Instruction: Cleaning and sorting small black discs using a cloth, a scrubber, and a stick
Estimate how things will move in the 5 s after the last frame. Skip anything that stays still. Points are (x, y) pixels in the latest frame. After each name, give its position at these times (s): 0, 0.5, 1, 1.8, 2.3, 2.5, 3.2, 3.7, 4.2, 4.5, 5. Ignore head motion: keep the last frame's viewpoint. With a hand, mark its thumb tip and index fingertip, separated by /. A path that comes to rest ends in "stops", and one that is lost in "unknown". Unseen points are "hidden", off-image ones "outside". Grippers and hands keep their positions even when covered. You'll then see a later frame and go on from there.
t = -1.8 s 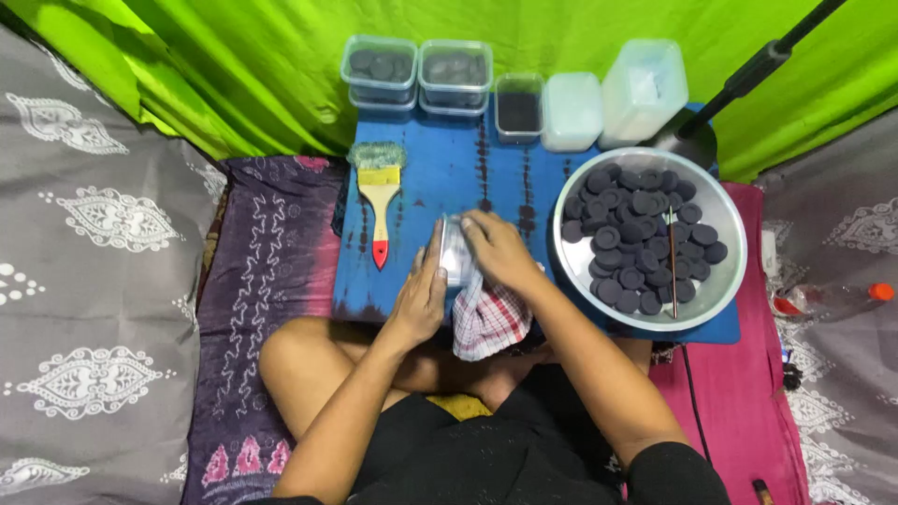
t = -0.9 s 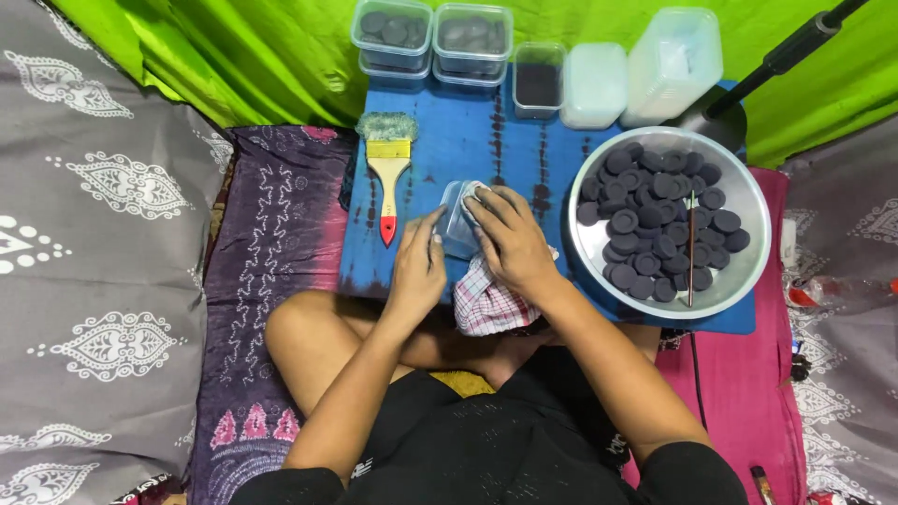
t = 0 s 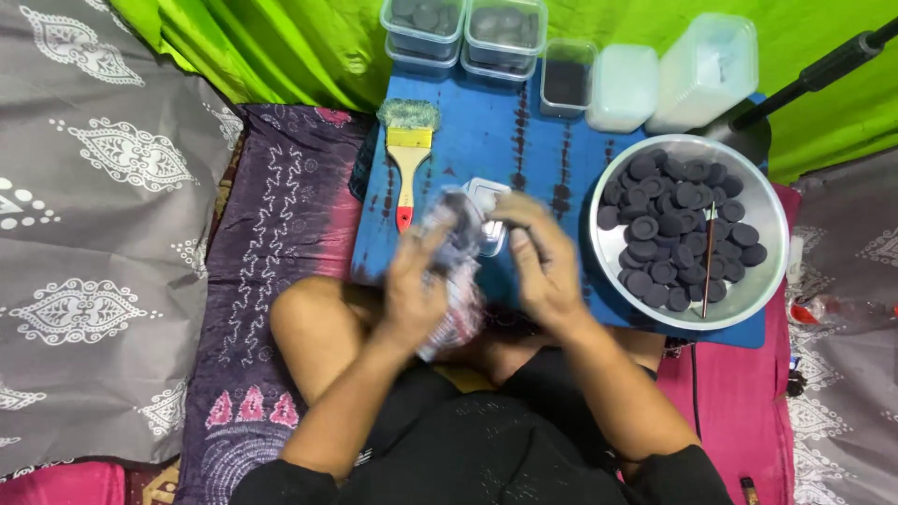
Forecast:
red and white checkered cloth: (455, 274) (442, 237) (449, 221) (444, 231) (434, 267) (437, 270) (443, 256) (450, 266) (452, 271) stops
left hand: (437, 266)/(452, 222) (487, 251)/(494, 220) (464, 233)/(492, 201) (462, 254)/(478, 217) (470, 243)/(456, 226) (466, 214)/(459, 205) (468, 222)/(482, 198) (472, 227)/(485, 197) (472, 226)/(483, 198) (474, 248)/(483, 221) (470, 253)/(481, 225)
right hand: (519, 227)/(491, 213) (491, 260)/(502, 178) (484, 261)/(505, 172) (484, 265)/(513, 165) (493, 269)/(495, 183) (494, 270)/(494, 186) (496, 265)/(499, 183) stops

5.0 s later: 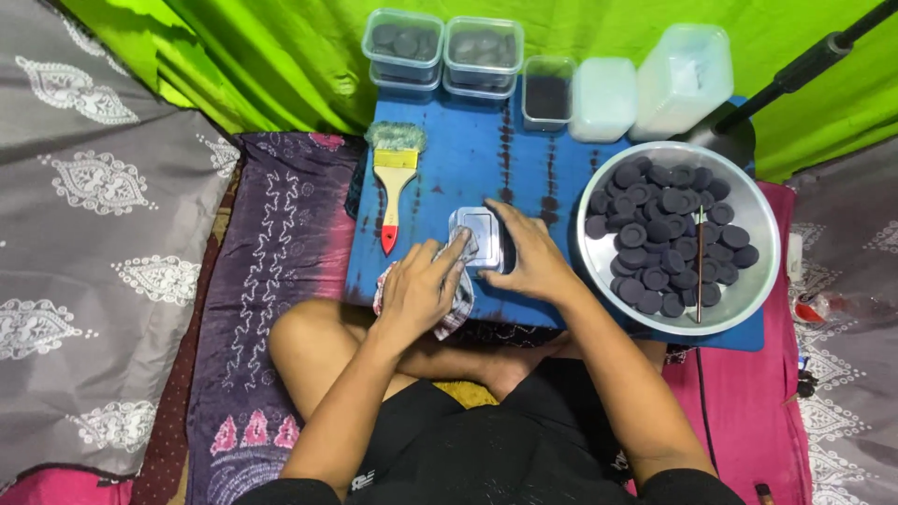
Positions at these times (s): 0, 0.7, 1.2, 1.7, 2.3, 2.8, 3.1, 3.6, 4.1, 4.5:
left hand: (459, 268)/(468, 240) (462, 234)/(465, 209) (466, 242)/(472, 216) (471, 255)/(474, 226) (471, 253)/(478, 228) (464, 252)/(471, 233) (472, 268)/(482, 239) (457, 241)/(463, 215) (459, 252)/(464, 224) (457, 235)/(463, 210)
right hand: (484, 280)/(487, 201) (482, 275)/(500, 194) (483, 268)/(505, 214) (482, 258)/(504, 203) (480, 271)/(504, 198) (498, 282)/(522, 220) (495, 262)/(494, 201) (480, 260)/(497, 207) (483, 263)/(498, 207) (490, 279)/(496, 222)

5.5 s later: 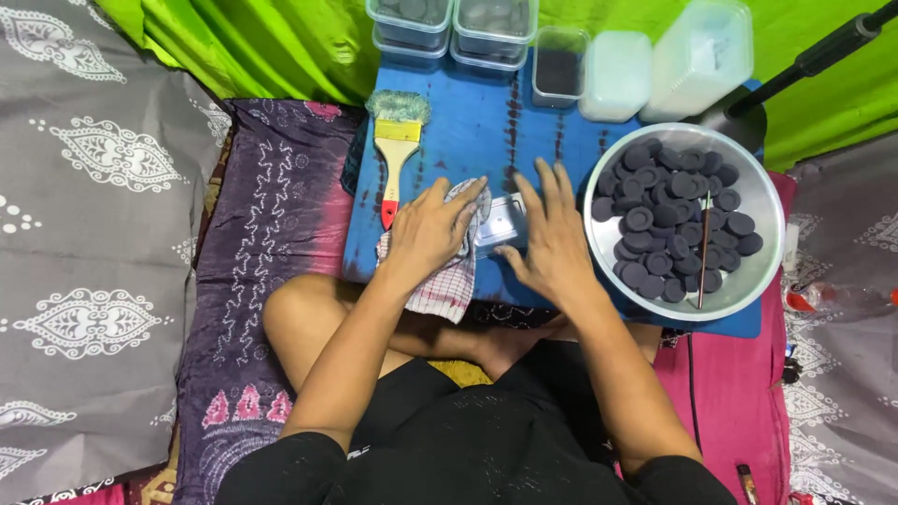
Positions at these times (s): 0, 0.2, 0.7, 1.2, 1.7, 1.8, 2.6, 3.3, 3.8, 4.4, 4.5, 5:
small clear plastic container: (501, 222) (487, 207) (511, 210) (523, 212) (505, 200) (552, 175) (632, 55) stops
red and white checkered cloth: (445, 274) (451, 266) (448, 208) (427, 213) (429, 249) (430, 247) (431, 242) (486, 149) (519, 163) (464, 117) (444, 122) (435, 116)
left hand: (473, 208)/(484, 187) (484, 243)/(497, 215) (440, 159)/(451, 142) (419, 197)/(391, 158) (416, 221)/(405, 178) (417, 216)/(409, 176) (401, 197)/(390, 155) (466, 112)/(465, 61) (471, 197)/(461, 167) (318, 39)/(310, 22) (273, 35)/(266, 8) (215, 143)/(204, 118)
right hand: (500, 249)/(517, 174) (498, 234)/(500, 173) (507, 233)/(542, 175) (451, 264)/(452, 220) (505, 224)/(501, 162) (540, 204)/(560, 124) (597, 97)/(663, 83) (537, 130)/(514, 67) (590, 63)/(589, 79) (585, 162)/(593, 147) (601, 160)/(596, 140) (666, 160)/(637, 138)

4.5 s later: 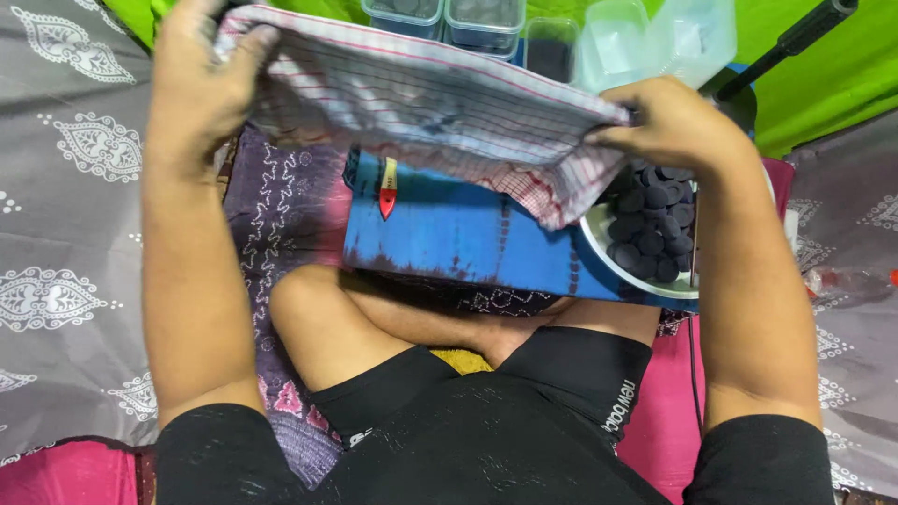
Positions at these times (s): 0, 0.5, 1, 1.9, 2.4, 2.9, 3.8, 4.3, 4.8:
red and white checkered cloth: (435, 109) (425, 103) (429, 202) (451, 194) (439, 191) (426, 187) (499, 231) (500, 222) (488, 170)
left hand: (272, 31)/(265, 5) (220, 133)/(209, 110) (253, 240)/(252, 234) (364, 177)/(377, 197) (347, 180)/(355, 180) (303, 148)/(299, 152) (467, 243)/(502, 224) (491, 289)/(503, 275) (482, 242)/(478, 238)
right hand: (588, 143)/(584, 126) (650, 140)/(620, 120) (601, 247)/(590, 236) (534, 188)/(544, 166) (548, 180)/(550, 157) (555, 192)/(547, 175) (563, 351)/(550, 340) (579, 332)/(560, 299) (531, 174)/(535, 158)

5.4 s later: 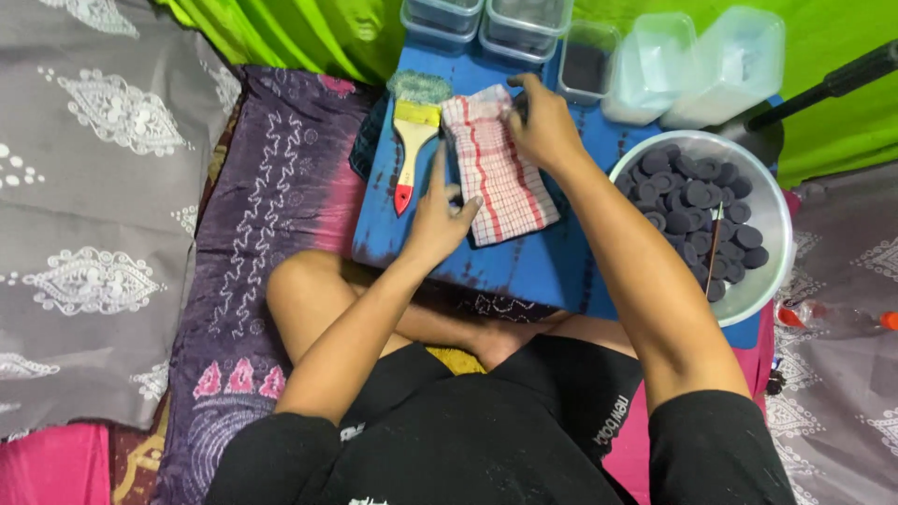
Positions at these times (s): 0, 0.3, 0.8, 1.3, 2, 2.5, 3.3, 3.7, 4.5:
red and white checkered cloth: (498, 164) (495, 166) (496, 165) (532, 193) (513, 196) (509, 221) (501, 221) (510, 228) (839, 222)
left hand: (477, 200)/(440, 142) (474, 230)/(469, 192) (485, 251)/(494, 205) (485, 189)/(508, 169) (483, 135)/(494, 127) (490, 274)/(496, 249) (484, 227)/(474, 169) (484, 232)/(486, 182) (759, 193)/(790, 186)
right hand: (515, 112)/(509, 80) (539, 187)/(539, 158) (537, 210)/(534, 166) (581, 204)/(564, 169) (553, 142)/(552, 130) (543, 265)/(532, 248) (519, 225)/(542, 166) (513, 236)/(525, 187) (796, 253)/(817, 221)

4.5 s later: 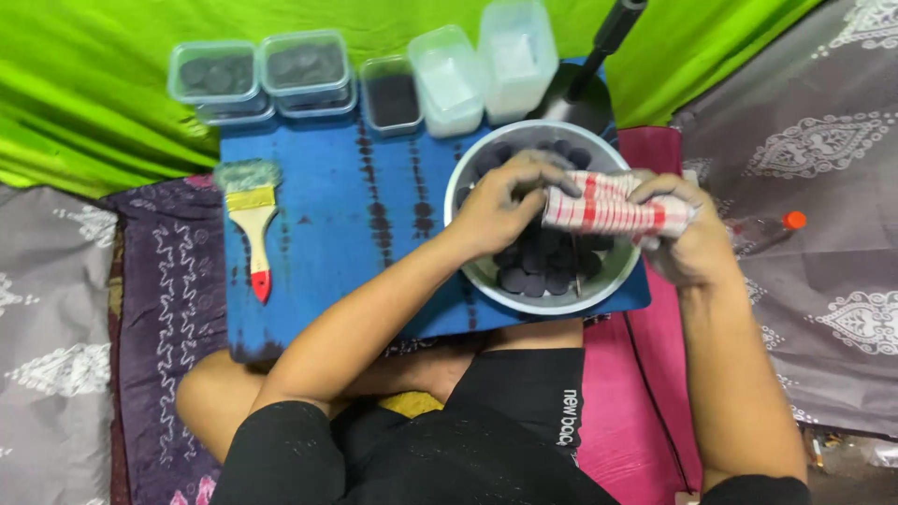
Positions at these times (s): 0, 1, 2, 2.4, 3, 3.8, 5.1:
small clear plastic container: (446, 70) (446, 70) (446, 70) (443, 81) (422, 211) (411, 265) (396, 278)
red and white checkered cloth: (615, 205) (578, 70) stops
left hand: (548, 194)/(571, 179) (514, 164)/(535, 161) (458, 138)/(457, 105) (446, 131)/(447, 119) (404, 260)/(403, 254) (401, 295)/(408, 303) (351, 318)/(369, 305)
right hand: (622, 229)/(625, 194) (598, 69)/(595, 37) (665, 126)/(660, 114) (668, 291)/(661, 282) (578, 292)/(568, 281) (454, 255)/(441, 226) (583, 282)/(576, 275)

